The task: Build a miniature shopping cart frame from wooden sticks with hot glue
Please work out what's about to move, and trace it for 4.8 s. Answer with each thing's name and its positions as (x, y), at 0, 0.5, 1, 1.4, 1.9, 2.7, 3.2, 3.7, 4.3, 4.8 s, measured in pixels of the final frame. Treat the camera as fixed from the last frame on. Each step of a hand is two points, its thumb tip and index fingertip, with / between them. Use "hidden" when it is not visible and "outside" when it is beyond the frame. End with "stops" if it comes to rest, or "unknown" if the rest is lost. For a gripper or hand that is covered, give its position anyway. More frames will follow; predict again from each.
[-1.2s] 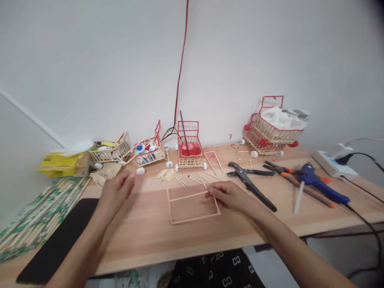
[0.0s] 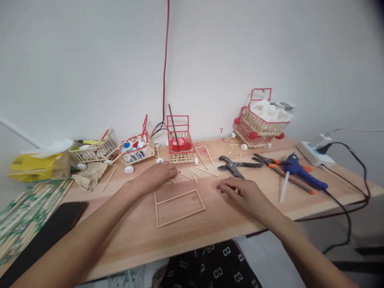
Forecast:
short wooden stick: hidden (187, 185) (181, 180) (172, 178) (172, 180) (170, 182) (169, 178) (171, 179) (181, 183) (194, 201)
short wooden stick: hidden (190, 189) (188, 188) (196, 196) (195, 201) (198, 202) (199, 202) (187, 182) (193, 175) (193, 175)
left hand: (172, 178)/(174, 182) (192, 188)/(192, 186) (185, 181)/(183, 178) (175, 178)/(175, 169) (174, 181)/(175, 171) (167, 183)/(169, 182) (171, 178)/(173, 174) (175, 176)/(173, 178) (183, 181)/(181, 182) (200, 197)/(192, 189)
right hand: (223, 186)/(219, 192) (199, 182)/(198, 185) (190, 179)/(193, 184) (191, 192)/(192, 190) (196, 191)/(196, 193) (197, 193)/(201, 198) (200, 194)/(203, 201) (188, 175)/(190, 180) (201, 179)/(198, 183) (213, 189)/(208, 193)

